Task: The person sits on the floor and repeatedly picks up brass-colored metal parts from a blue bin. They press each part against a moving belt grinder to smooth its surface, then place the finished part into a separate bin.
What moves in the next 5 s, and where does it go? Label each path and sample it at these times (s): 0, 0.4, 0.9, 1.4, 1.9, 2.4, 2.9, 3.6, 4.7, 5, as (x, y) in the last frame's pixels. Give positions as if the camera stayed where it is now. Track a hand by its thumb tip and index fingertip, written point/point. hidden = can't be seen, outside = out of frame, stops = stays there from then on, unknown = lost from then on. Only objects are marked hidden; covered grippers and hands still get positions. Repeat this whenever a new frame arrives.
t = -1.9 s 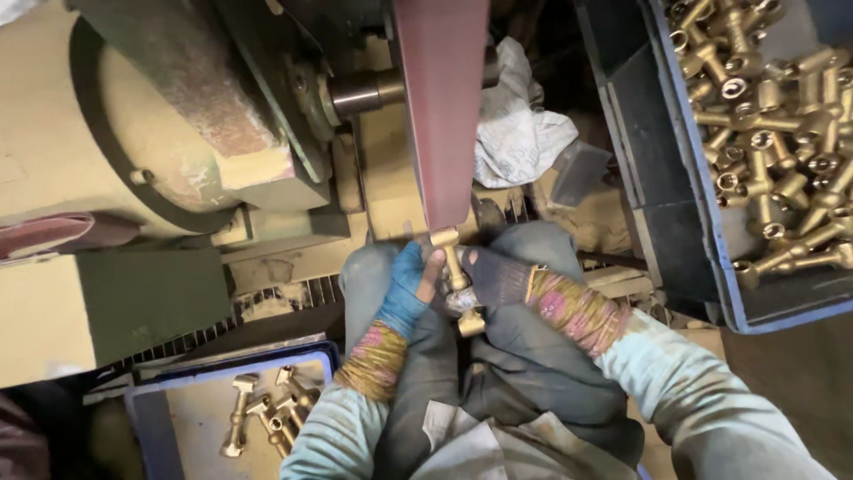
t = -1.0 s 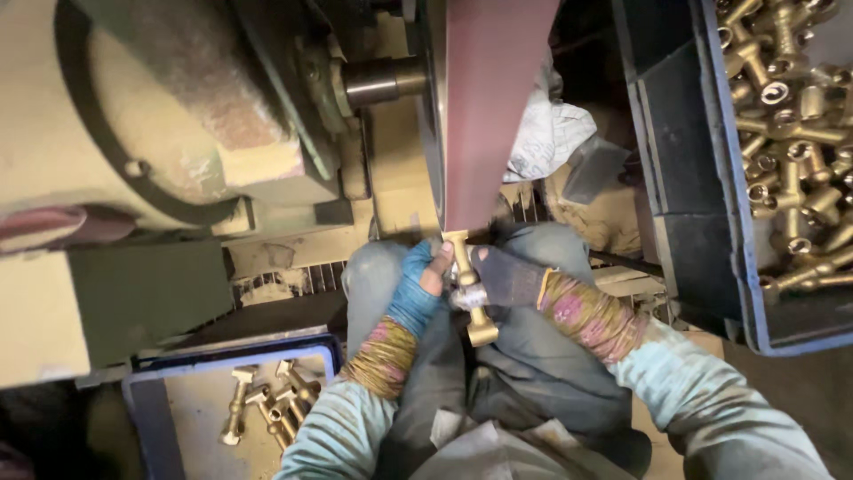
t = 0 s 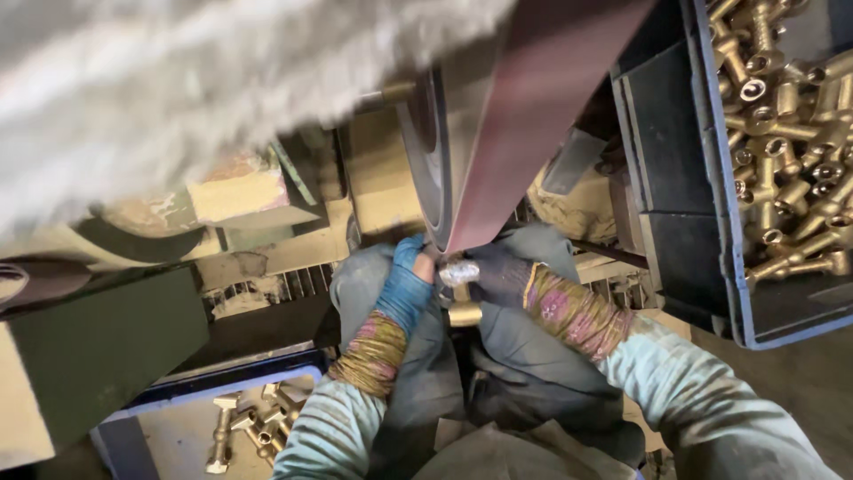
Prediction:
brass pipe fitting with T-shaped ends: (458, 271) (463, 293) (459, 355) (464, 350) (454, 285) (465, 287) (454, 286) (457, 271) (457, 291) (454, 280)
left hand: (439, 244)/(445, 239) (447, 250)/(449, 252) (390, 350)/(398, 315) (469, 341)/(464, 308) (440, 249)/(442, 243) (451, 271)/(451, 246) (442, 253)/(441, 240) (441, 241)/(453, 236) (437, 252)/(437, 245) (430, 250)/(437, 246)
right hand: (441, 285)/(435, 271) (454, 304)/(443, 280) (457, 401)/(468, 353) (457, 379)/(439, 323) (443, 315)/(435, 287) (454, 309)/(443, 270) (440, 312)/(432, 280) (475, 288)/(449, 275) (444, 312)/(429, 274) (432, 291)/(415, 254)

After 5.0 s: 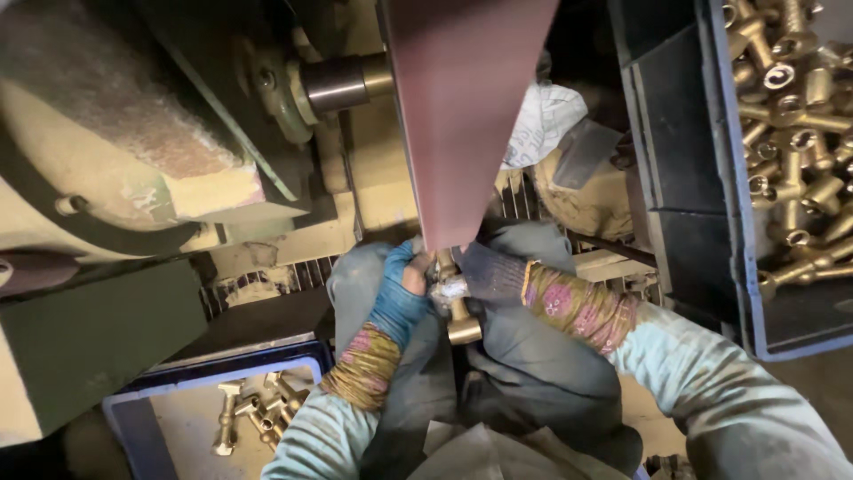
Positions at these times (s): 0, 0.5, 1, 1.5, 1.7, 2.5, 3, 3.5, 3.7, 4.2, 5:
brass pipe fitting with T-shaped ends: (452, 281) (456, 297) (471, 343) (462, 297) (461, 294) (459, 293) (459, 292) (462, 271) (462, 273) (464, 314) (459, 299)
left hand: (431, 249)/(438, 246) (435, 256)/(442, 251) (474, 336)/(442, 312) (440, 260)/(443, 245) (438, 254)/(447, 252) (436, 252)/(444, 238) (450, 264)/(452, 242) (446, 242)/(454, 238) (447, 250)/(453, 244) (454, 309)/(453, 289) (445, 262)/(449, 255)
right hand: (427, 293)/(412, 255) (442, 319)/(425, 271) (467, 365)/(449, 303) (449, 325)/(446, 303) (448, 321)/(444, 300) (444, 314)/(438, 295) (442, 312)/(440, 296) (446, 297)/(439, 288) (447, 297)/(440, 286) (452, 332)/(443, 312) (453, 318)/(440, 301)

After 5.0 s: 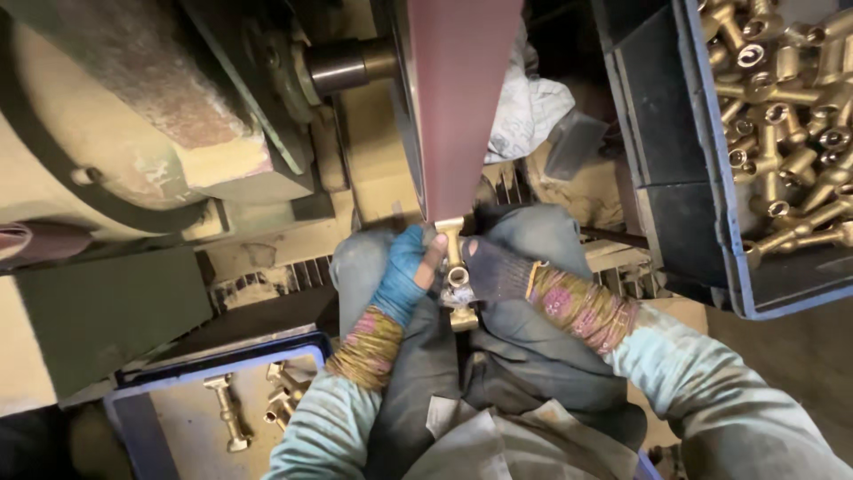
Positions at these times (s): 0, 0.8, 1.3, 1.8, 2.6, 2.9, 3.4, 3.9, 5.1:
brass pipe fitting with T-shaped ends: (457, 275) (451, 276) (466, 312) (487, 325) (495, 207) (481, 182) (489, 193) (496, 204) (491, 179)
left hand: (443, 240)/(447, 236) (437, 242)/(438, 240) (432, 289)/(437, 278) (363, 303)/(341, 288) (467, 265)/(463, 261) (468, 231)/(463, 238) stops
right hand: (452, 292)/(439, 277) (436, 285)/(430, 276) (456, 339)/(448, 308) (476, 340)/(471, 316) (485, 229)/(495, 199) (474, 194)/(487, 163) (456, 176)/(465, 148) (486, 234)/(493, 210) (481, 196)/(498, 176)

